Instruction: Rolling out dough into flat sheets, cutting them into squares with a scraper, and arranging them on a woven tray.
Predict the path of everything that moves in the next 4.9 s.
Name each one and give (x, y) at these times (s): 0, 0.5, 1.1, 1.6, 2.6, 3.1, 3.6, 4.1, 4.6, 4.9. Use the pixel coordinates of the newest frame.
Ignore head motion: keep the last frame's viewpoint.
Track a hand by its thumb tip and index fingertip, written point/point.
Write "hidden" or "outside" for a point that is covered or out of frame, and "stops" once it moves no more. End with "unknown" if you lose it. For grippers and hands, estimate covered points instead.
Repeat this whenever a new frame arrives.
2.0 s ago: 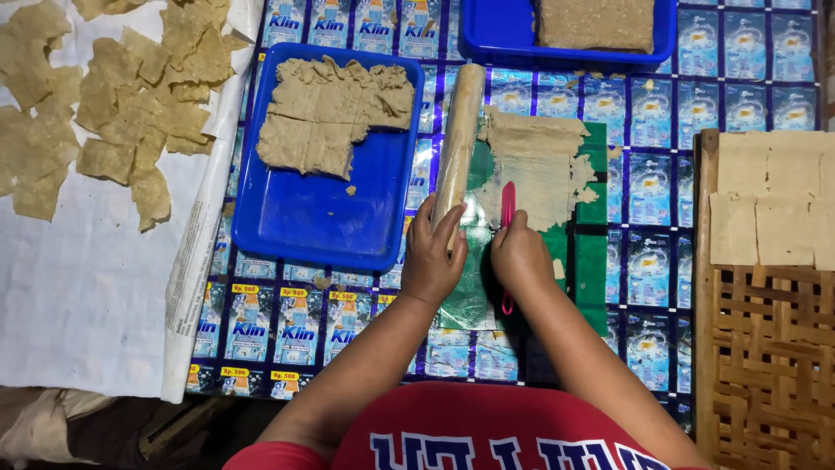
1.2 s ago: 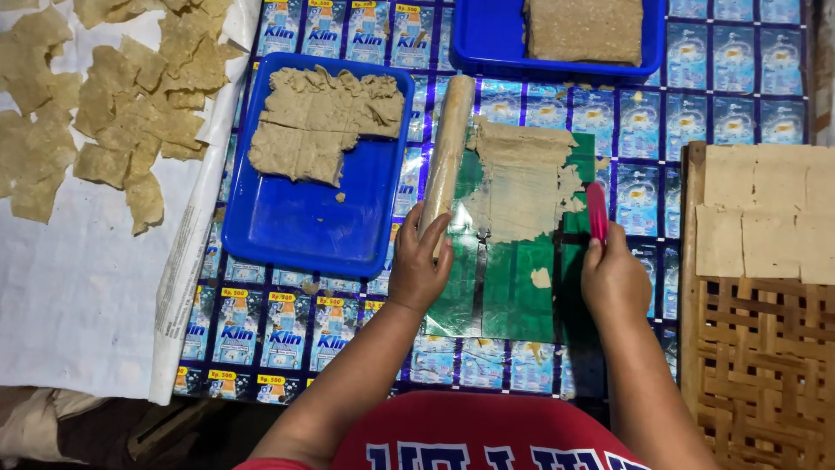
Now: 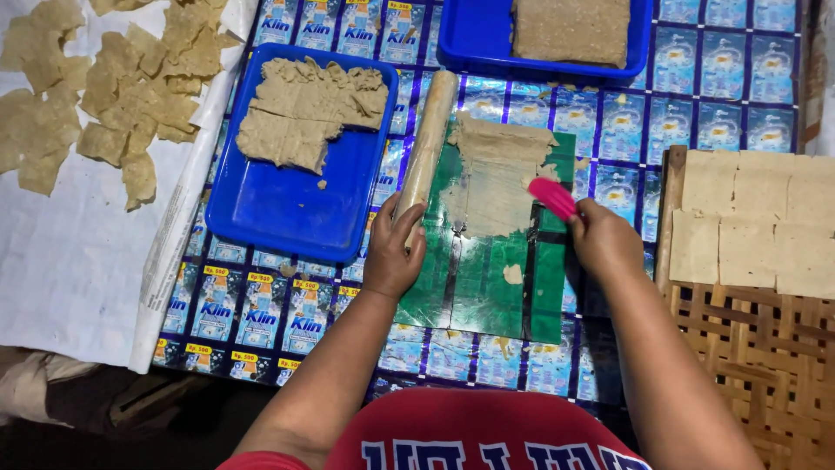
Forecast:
pink plastic scraper: (570, 211) (576, 216) (542, 228) (543, 223) (584, 186) (561, 179) (529, 175) (552, 184) (580, 228) (565, 227)
right hand: (574, 221)/(577, 215) (573, 227)/(584, 226) (539, 241)/(547, 240) (542, 236)/(551, 235) (585, 187)/(584, 189) (556, 182)/(562, 183) (526, 179)/(531, 178) (551, 189)/(554, 189) (581, 235)/(580, 227) (564, 230)/(567, 230)

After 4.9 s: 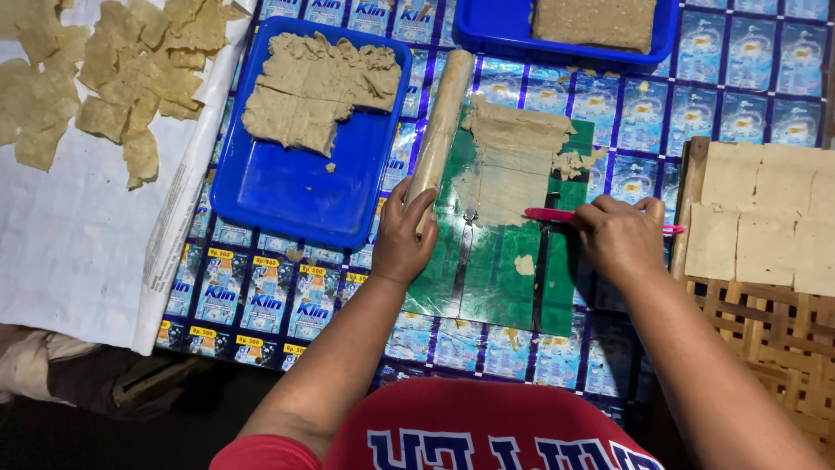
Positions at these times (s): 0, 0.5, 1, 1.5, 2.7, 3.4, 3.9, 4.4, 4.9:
pink plastic scraper: (582, 219) (552, 216) (524, 235) (560, 247) (592, 250) (577, 230) (607, 243) stops
cut dough square: hidden hidden (510, 193) (510, 193) (523, 184) (499, 164) (535, 204) (706, 304) outside
left hand: (432, 216)/(437, 190) (432, 216)/(436, 191) (433, 217)/(438, 192) (433, 215)/(439, 190) (538, 247)/(521, 187) (507, 158)/(501, 156) (524, 187)/(526, 191) (712, 284)/(700, 280) (748, 367)/(764, 327)
right hand: (580, 223)/(583, 223) (547, 219)/(550, 217) (520, 240)/(519, 235) (556, 254)/(561, 253) (586, 248)/(574, 237) (571, 243)/(572, 212) (597, 209)/(556, 202) (735, 320)/(741, 315) outside

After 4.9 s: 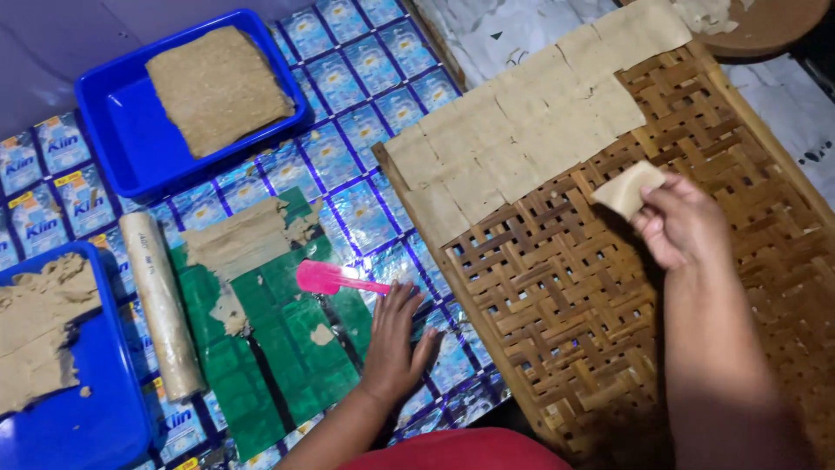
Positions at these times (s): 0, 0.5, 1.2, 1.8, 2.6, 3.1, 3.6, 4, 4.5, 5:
pink plastic scraper: (347, 282) (347, 282) (347, 282) (364, 276) (287, 317) (287, 258) (269, 254) (311, 218) (266, 231) (312, 229)
rolled dough sheet: (240, 242) (240, 242) (240, 242) (240, 242) (240, 242) (240, 242) (240, 242) (238, 235) (232, 254) (192, 264)
cut dough square: (629, 189) (658, 81) (658, 92) hidden hidden hidden hidden hidden hidden hidden
left hand: (435, 332)/(422, 296) (438, 331)/(425, 297) (439, 325)/(426, 292) (293, 291)/(324, 267) (235, 362)/(200, 335) (218, 342)/(193, 308) (195, 270)/(152, 251) (181, 257)/(143, 232) (179, 283)/(189, 271) (212, 285)/(192, 251)
right hand: (651, 190)/(650, 183) (677, 95)/(691, 78) (684, 99)/(693, 92) (418, 289)/(404, 286) (301, 327)/(270, 322) (300, 275)/(291, 267) (281, 283)/(277, 254) (336, 229)/(331, 220) (329, 228)/(298, 223) (348, 236)/(338, 210)

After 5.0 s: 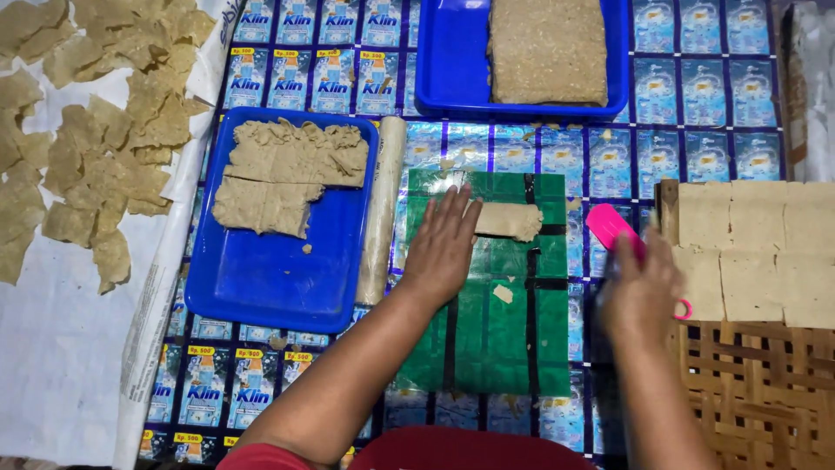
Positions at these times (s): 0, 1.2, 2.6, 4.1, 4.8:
wooden rolling pin: (381, 210) (379, 204) (482, 211) (465, 203) (483, 218)
pink plastic scraper: (631, 249) (609, 255) stops
rolled dough sheet: (498, 219) (464, 217) stops
left hand: (474, 237)/(475, 199) (375, 275)/(366, 245) (441, 176)/(431, 186) (386, 157)/(393, 129) (433, 192)/(428, 192)
right hand: (616, 260)/(624, 231) (518, 234)/(538, 237) (532, 178)/(542, 199) (541, 233)/(533, 192) (526, 200)/(543, 205)

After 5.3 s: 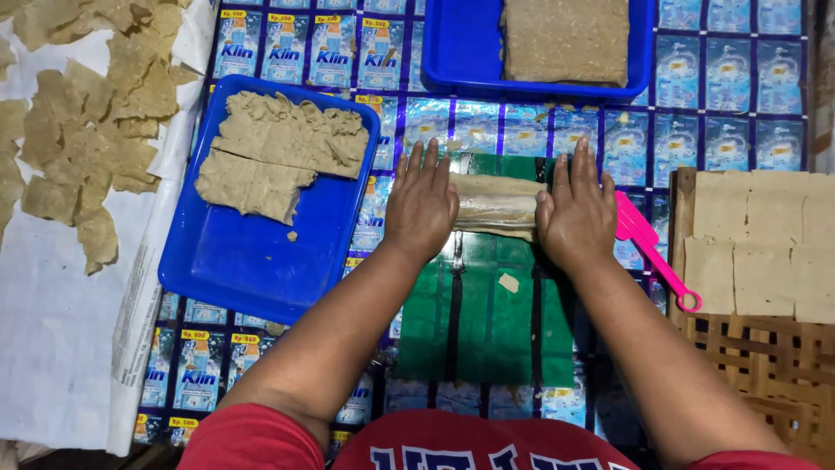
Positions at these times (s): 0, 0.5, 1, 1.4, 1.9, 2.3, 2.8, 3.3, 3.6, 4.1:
wooden rolling pin: (497, 210) (496, 223) (496, 256) (486, 222) (488, 235) (479, 254) (486, 220) (488, 245) (495, 255) (485, 213)
left hand: (451, 184)/(446, 161) (452, 222)/(450, 193) (443, 242)/(447, 214) (433, 187)/(423, 160) (440, 223)/(436, 194) (438, 258)/(430, 229) (438, 182)/(428, 149) (444, 236)/(439, 208) (446, 264)/(440, 227) (450, 180)/(436, 153)
right hand: (543, 193)/(562, 155) (523, 241)/(546, 197) (531, 281)/(547, 237) (520, 196)/(537, 163) (514, 247)/(534, 201) (507, 273)/(523, 228) (515, 194)/(534, 160) (514, 246)/(536, 208) (513, 277)/(537, 236) (506, 189)/(522, 153)

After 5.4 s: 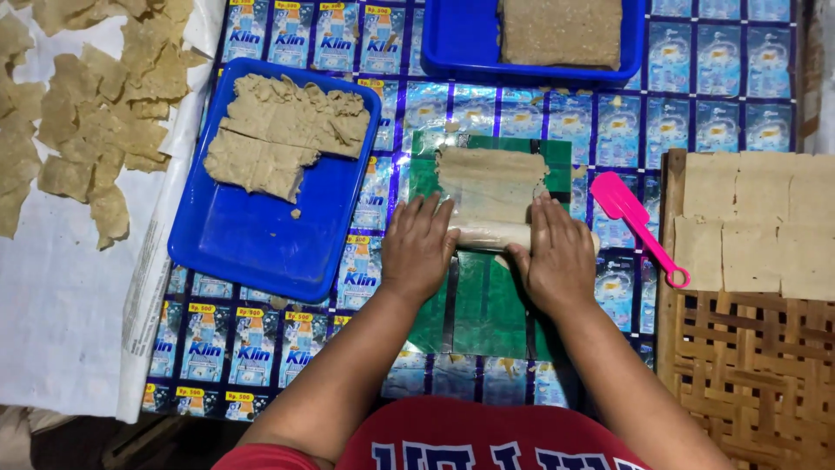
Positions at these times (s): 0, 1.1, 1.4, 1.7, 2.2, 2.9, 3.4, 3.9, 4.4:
wooden rolling pin: (498, 235) (492, 175) (488, 198) (496, 220) (487, 208) (488, 164) (493, 206) (497, 231) (488, 172)
left hand: (460, 230)/(452, 200) (452, 121)/(438, 78) (451, 178)/(442, 144) (448, 230)/(443, 194) (452, 208)/(438, 170) (442, 114)/(424, 68) (446, 213)/(444, 177) (447, 262)/(441, 222) (456, 140)/(439, 103)
right hand: (506, 244)/(535, 200) (519, 128)/(535, 89) (510, 184)/(539, 142) (511, 235)/(541, 195) (511, 210)/(539, 168) (515, 105)/(545, 60) (518, 211)/(550, 168) (516, 259)/(544, 218) (517, 135)/(544, 100)

